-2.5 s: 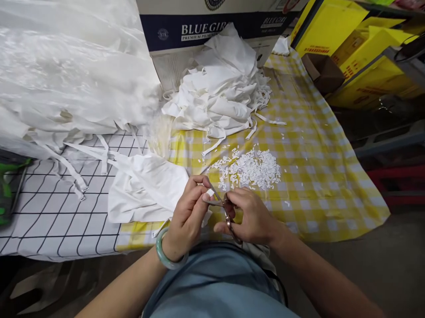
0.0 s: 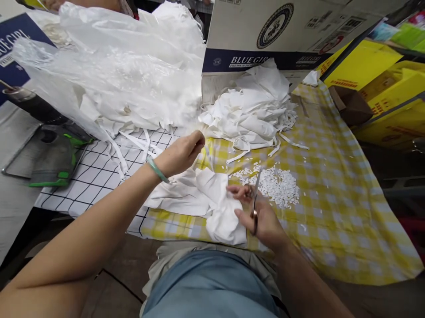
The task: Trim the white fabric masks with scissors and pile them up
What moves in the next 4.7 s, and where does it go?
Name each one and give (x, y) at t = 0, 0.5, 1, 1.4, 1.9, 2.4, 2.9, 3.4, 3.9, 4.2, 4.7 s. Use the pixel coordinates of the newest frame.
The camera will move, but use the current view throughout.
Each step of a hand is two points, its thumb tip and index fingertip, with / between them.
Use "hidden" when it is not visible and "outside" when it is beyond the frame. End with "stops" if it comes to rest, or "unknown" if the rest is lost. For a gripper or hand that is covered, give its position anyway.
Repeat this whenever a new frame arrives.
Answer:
metal scissors: (254, 200) (230, 169) (227, 184) (228, 180) (233, 176) (224, 171) (209, 171) (231, 176) (219, 191) (241, 200) (246, 205)
white fabric mask: (222, 208) (212, 203) (209, 210) (208, 206) (211, 203) (207, 197) (201, 204) (212, 204) (209, 212) (224, 210) (233, 211)
left hand: (202, 149)/(205, 151) (163, 205)/(167, 202) (195, 200)/(200, 207) (187, 192)/(192, 200) (200, 198)/(204, 204) (199, 196)/(211, 200) (199, 187)/(211, 194) (208, 194)/(221, 196) (212, 178)/(220, 191) (226, 186)/(230, 199) (236, 193)/(241, 205)
right hand: (231, 207)/(241, 199) (216, 182)/(225, 177) (211, 205)/(213, 192) (215, 195)/(218, 188) (220, 178)/(226, 178) (206, 175)/(216, 175) (192, 188)/(203, 184) (214, 181)/(224, 182) (204, 198)/(211, 194) (227, 214)/(240, 210) (232, 220)/(253, 218)

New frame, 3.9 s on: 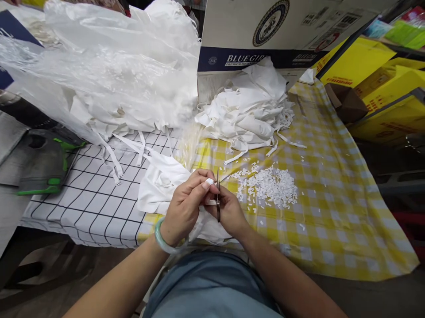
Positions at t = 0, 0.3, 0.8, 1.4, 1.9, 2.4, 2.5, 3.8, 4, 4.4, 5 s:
metal scissors: (218, 194) (240, 203) (245, 207) (246, 205) (255, 206) (276, 199) (271, 195) (208, 193) (207, 195) (200, 203) (195, 205)
white fabric mask: (207, 216) (223, 214) (232, 215) (235, 217) (238, 207) (242, 209) (244, 210) (197, 218) (194, 218) stops
left hand: (210, 182)/(218, 195) (225, 190)/(229, 202) (235, 196)/(240, 209) (239, 195)/(245, 207) (253, 194)/(255, 207) (252, 193)/(255, 207) (250, 194)/(255, 208) (190, 211)/(190, 213) (185, 210)/(183, 211) (185, 209)/(186, 215) (183, 208)/(189, 212)
right hand: (202, 202)/(209, 197) (226, 218)/(239, 213) (231, 224)/(253, 220) (235, 218)/(254, 219) (248, 213)/(265, 223) (258, 207)/(264, 203) (253, 206)/(260, 201) (194, 212)/(198, 212) (191, 210)/(195, 209) (193, 217)/(189, 211) (193, 215)/(189, 214)

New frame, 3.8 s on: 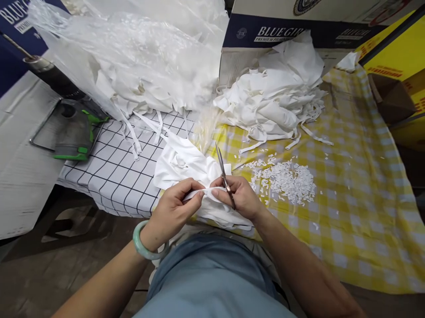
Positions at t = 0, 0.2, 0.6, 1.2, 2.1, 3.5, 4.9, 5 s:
metal scissors: (224, 177) (224, 178) (214, 186) (209, 188) (226, 164) (238, 161) outside outside
white fabric mask: (211, 200) (209, 199) (206, 198) (207, 197) (212, 196) (209, 212) outside outside
left hand: (205, 192)/(204, 194) (200, 190)/(198, 190) (200, 190)/(201, 195) (198, 189)/(204, 193) (205, 183)/(208, 178) (173, 215)/(169, 221) unknown
right hand: (210, 193)/(212, 194) (207, 191)/(210, 191) (206, 198)/(203, 192) (207, 197)/(203, 195) (211, 178)/(214, 180) (213, 185)/(215, 180) outside outside

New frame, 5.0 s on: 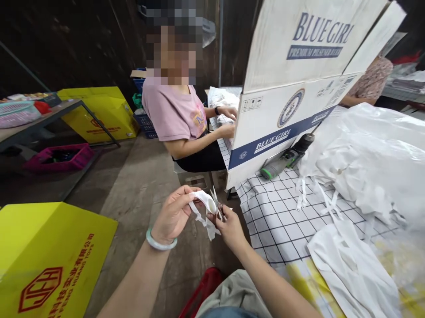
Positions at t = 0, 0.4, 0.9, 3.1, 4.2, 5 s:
metal scissors: (218, 208) (210, 187) (214, 181) (319, 310) outside outside
white fabric mask: (205, 210) (192, 199) (199, 189) hidden hidden hidden
white fabric mask: (352, 269) (352, 269) (352, 269) (352, 269) (411, 306) outside
left hand: (198, 192)/(195, 196) (189, 179)/(186, 184) (196, 172)/(194, 176) (267, 239)/(262, 237) outside outside
right hand: (209, 214)/(214, 212) (198, 187)/(198, 188) (202, 182)/(203, 183) (319, 314)/(290, 307) outside outside

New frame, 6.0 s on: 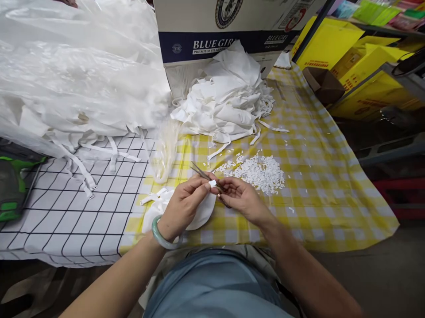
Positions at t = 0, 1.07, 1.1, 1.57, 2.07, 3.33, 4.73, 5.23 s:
metal scissors: (212, 181) (235, 195) (235, 195) (234, 194) (235, 194) (181, 216) (203, 184) (225, 197)
white fabric mask: (183, 208) (181, 200) (180, 199) (184, 197) (186, 196) (133, 211) (157, 194) (175, 189)
left hand: (213, 183)/(219, 195) (223, 179)/(227, 190) (224, 179)/(227, 191) (225, 180)/(229, 191) (228, 182)/(230, 194) unknown
right hand: (217, 199)/(218, 185) (224, 209)/(239, 205) (224, 209)/(240, 205) (223, 207)/(241, 205) (225, 204)/(242, 207) (160, 247)/(159, 229) (182, 201)/(196, 192) (207, 207)/(219, 200)

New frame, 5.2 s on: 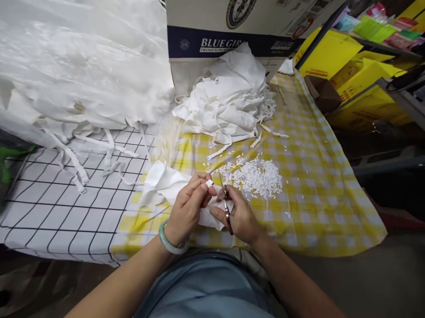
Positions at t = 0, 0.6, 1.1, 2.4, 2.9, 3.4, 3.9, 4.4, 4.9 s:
metal scissors: (225, 199) (233, 204) (233, 203) (286, 25) (217, 153) (158, 170) (176, 211) (227, 180) (183, 167)
white fabric mask: (176, 189) (186, 188) (188, 189) (238, 52) (212, 91) hidden hidden hidden hidden
white fabric mask: hidden hidden hidden hidden hidden (58, 123) (72, 142) (119, 221) (151, 221)
left hand: (209, 182)/(215, 198) (224, 190)/(227, 204) (225, 192)/(230, 204) (213, 38)/(216, 31) (111, 141)/(107, 140) (140, 198)/(143, 203) (138, 194)/(141, 192) (170, 229)/(177, 245) (146, 227)/(162, 219)
right hand: (207, 209)/(218, 202) (218, 216)/(239, 216) (221, 212)/(241, 216) (265, 41)/(281, 37) (202, 159)/(212, 151) (134, 186)/(153, 182) (169, 225)/(172, 213) (184, 209)/(196, 198) (168, 194)/(164, 184)

